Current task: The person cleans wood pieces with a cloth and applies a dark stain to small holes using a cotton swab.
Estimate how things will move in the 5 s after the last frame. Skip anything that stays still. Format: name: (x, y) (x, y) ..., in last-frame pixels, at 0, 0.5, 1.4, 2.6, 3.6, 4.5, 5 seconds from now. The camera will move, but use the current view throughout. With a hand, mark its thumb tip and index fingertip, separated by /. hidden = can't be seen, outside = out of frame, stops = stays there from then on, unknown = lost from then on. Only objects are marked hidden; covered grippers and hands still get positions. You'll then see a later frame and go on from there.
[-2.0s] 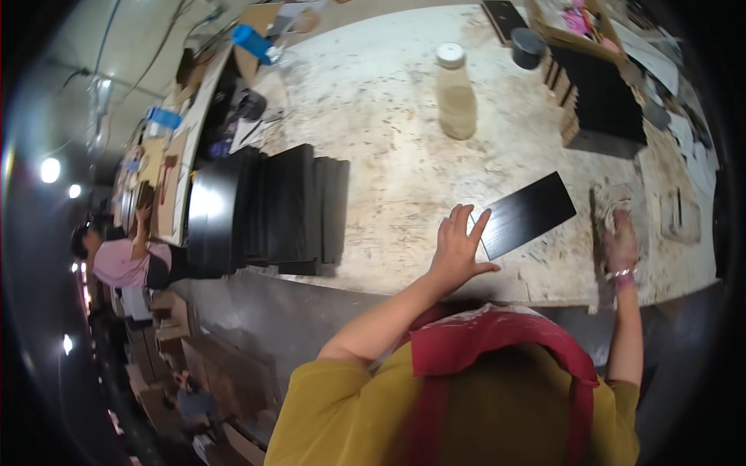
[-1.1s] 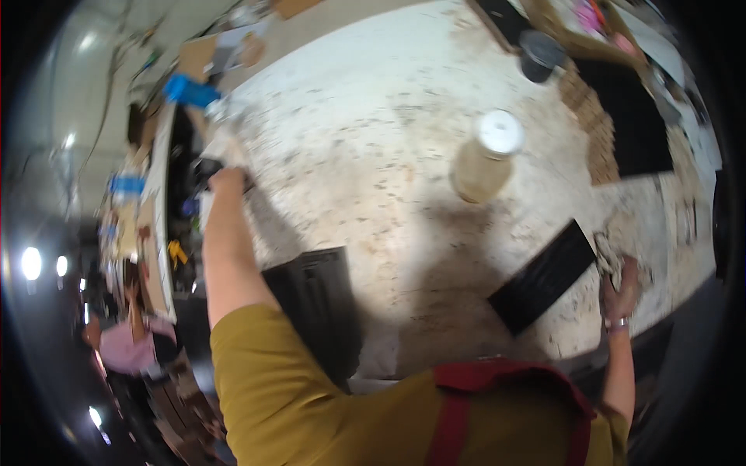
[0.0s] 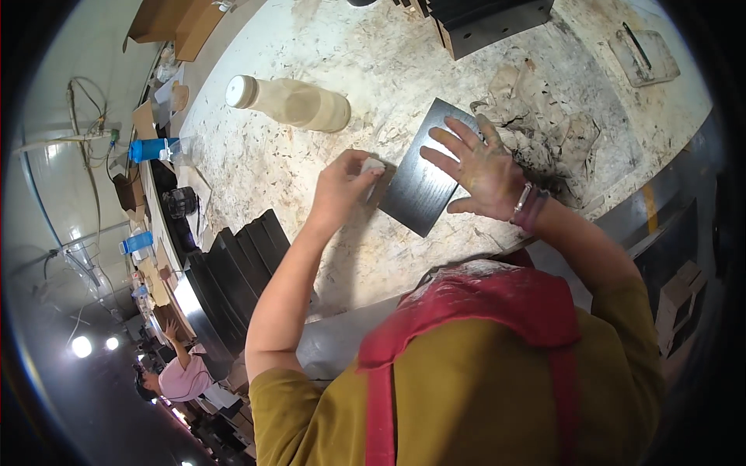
black wood panel with three holes: (429, 167) (429, 166) hidden (438, 168) (428, 167) (420, 179) (345, 187)
stained cloth rag: (539, 122) (539, 122) (539, 122) (539, 122) (547, 127) (576, 112) (578, 108)
small white swab: (372, 167) (382, 181) (371, 173) hidden hidden hidden hidden
left hand: (377, 172)/(370, 161) (385, 188)/(367, 171) (378, 184)/(364, 173) (199, 187)/(190, 177) (417, 232)/(358, 182) (438, 216)/(403, 162) (289, 181)/(367, 134)

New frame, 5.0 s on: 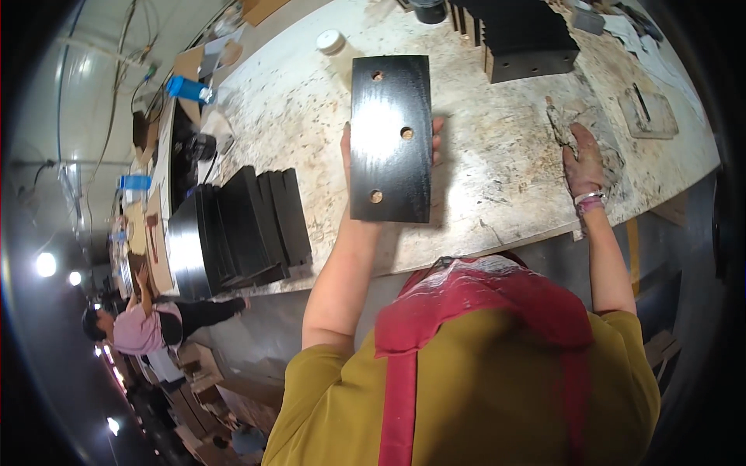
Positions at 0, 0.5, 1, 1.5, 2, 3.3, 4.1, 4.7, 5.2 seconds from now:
black wood panel with three holes: (390, 137) (415, 154) (473, 113) (464, 188) (460, 187) hidden hidden hidden hidden
black wood panel with three holes: (532, 65) (532, 65) (532, 65) (532, 65) (532, 65) (532, 65) (520, 80) (529, 149) (516, 159)
stained cloth rag: (582, 142) (579, 139) (496, 174) (514, 134) (504, 133) (541, 120) (567, 109) (583, 108) (574, 133)
left hand: (342, 124)/(415, 108) (358, 140)/(438, 120) (419, 133)/(475, 117) (427, 170)/(468, 172) (437, 216)/(432, 200) (282, 268)/(249, 246) (494, 93)/(483, 82) (481, 164)/(487, 163) (481, 166)/(487, 164)
right hand: (569, 147)/(572, 124) (565, 146)/(566, 125) (504, 208)/(484, 187) (504, 150)/(495, 128) (494, 141)/(488, 118) (551, 139)/(550, 115) (565, 99)/(564, 80) (571, 106)/(570, 95) (546, 134)/(543, 121)

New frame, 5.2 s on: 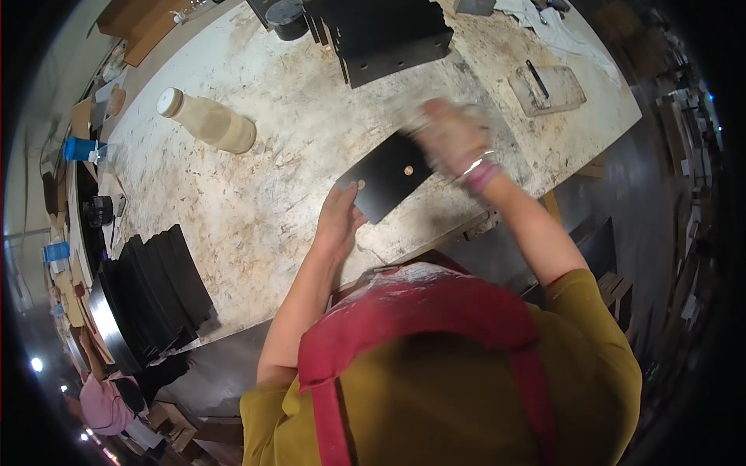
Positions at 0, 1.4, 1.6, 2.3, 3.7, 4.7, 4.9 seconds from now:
black wood panel with three holes: (385, 176) (387, 189) (372, 195) (383, 188) hidden (309, 235) (309, 235)
stained cloth rag: (455, 130) (473, 141) (385, 179) (487, 131) (377, 209) (334, 158) (358, 149)
plastic bottle with white cap: (211, 121) (211, 121) (211, 121) (211, 121) (211, 121) (227, 106) (262, 111)
left hand: (352, 186)/(360, 182) (349, 245)/(333, 193) (354, 234)/(326, 185) (359, 238)/(334, 184) (344, 183)/(341, 177) (246, 117)/(203, 99) (265, 130)/(243, 92)
right hand: (421, 138)/(418, 123) (453, 133)/(462, 118) (377, 191)/(375, 180) (468, 126)/(475, 105) (421, 164)/(397, 151) (354, 140)/(326, 129) (390, 140)/(381, 112)

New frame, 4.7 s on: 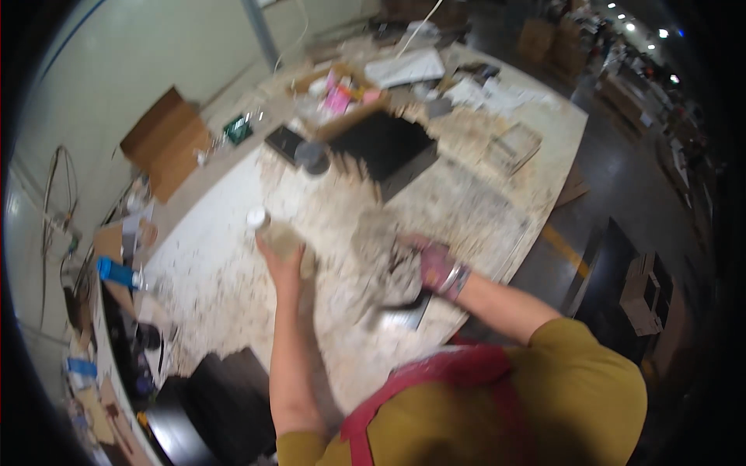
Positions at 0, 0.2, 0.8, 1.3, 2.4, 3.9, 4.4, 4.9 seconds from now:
black wood panel with three holes: (404, 312) (404, 312) (404, 312) (404, 312) (411, 279) (409, 283) (245, 396) hidden
stained cloth rag: (388, 259) (399, 250) (425, 275) (422, 273) (467, 235) (474, 212) (471, 207) (471, 217)
plastic bottle with white cap: (280, 241) (318, 239) (351, 263) (340, 245) (290, 249) stops
left hand: (299, 248)/(255, 236) (322, 255)/(300, 225) (342, 274)/(374, 249) (343, 264)/(323, 230) (411, 331)/(397, 302) (416, 322)/(391, 285) (282, 405)/(242, 398) (313, 302)/(301, 288)
right hand: (398, 242)/(377, 239) (421, 235)/(404, 220) (453, 255)/(430, 247) (451, 246)/(428, 243) (452, 244)/(448, 236) (463, 217)/(462, 200) (469, 213)/(464, 198) (459, 230)/(457, 210)

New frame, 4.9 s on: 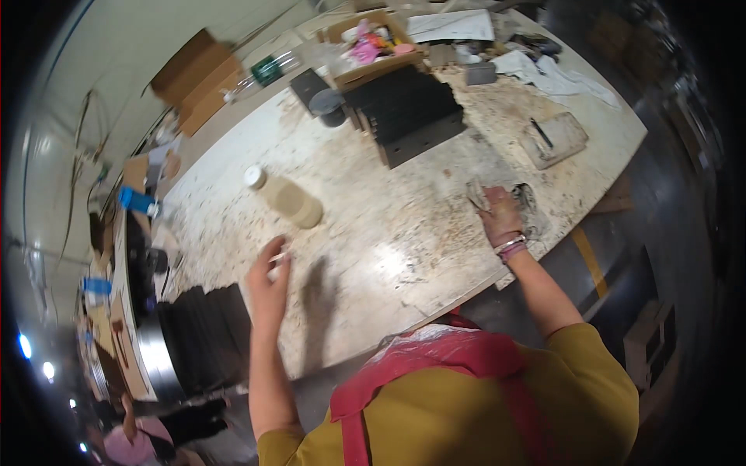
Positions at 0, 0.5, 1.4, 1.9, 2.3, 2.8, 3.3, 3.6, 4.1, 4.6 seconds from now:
black wood panel with three holes: (424, 140) (424, 140) (424, 264) (412, 271) (423, 254) (415, 265) (410, 259) (403, 262) (415, 255) (419, 255)
stained cloth rag: (499, 204) (500, 210) (480, 190) (434, 233) (411, 281) (444, 212) (502, 209) (433, 227) (474, 212) (507, 217)
left hand: (291, 255)/(284, 238) (392, 152)/(381, 146) (380, 276)/(385, 269) (377, 273)/(387, 264) (379, 272)/(386, 267) (387, 279)/(387, 269) (379, 290)/(349, 256) (388, 299)/(364, 257) (390, 299)/(363, 257) (399, 297)/(386, 257)
right hand: (482, 214)/(485, 191) (483, 221)/(488, 199) (458, 190)/(461, 185) (432, 250)/(431, 241) (396, 291)/(390, 281) (431, 230)/(431, 220) (489, 197)/(498, 180) (430, 233)/(428, 220) (460, 219)/(463, 212) (494, 213)/(504, 195)

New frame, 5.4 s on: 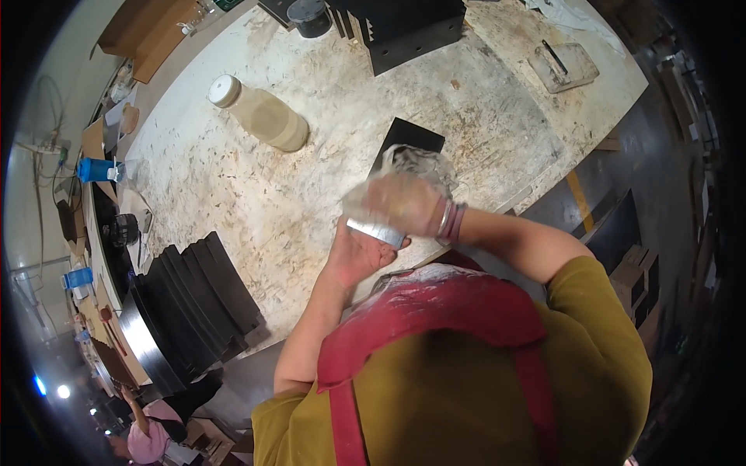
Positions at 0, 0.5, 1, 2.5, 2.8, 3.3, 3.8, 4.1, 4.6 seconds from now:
black wood panel with three holes: (396, 172) (397, 177) (385, 180) (339, 195) (339, 195) (348, 178) (314, 194) (306, 203) (164, 324)
stained cloth rag: (406, 181) (426, 189) (437, 125) (460, 125) stops
left hand: (352, 203)/(398, 204) (352, 207)/(399, 210) (346, 208)/(394, 206) (271, 236)/(271, 229) (290, 220)/(269, 207) (362, 221)/(324, 179) (299, 201)/(293, 202) (339, 220)/(295, 199) (181, 310)/(157, 303)
right hand: (380, 171)/(390, 154) (408, 191)/(409, 181) (424, 141)/(424, 128) (451, 133)/(449, 108) stops

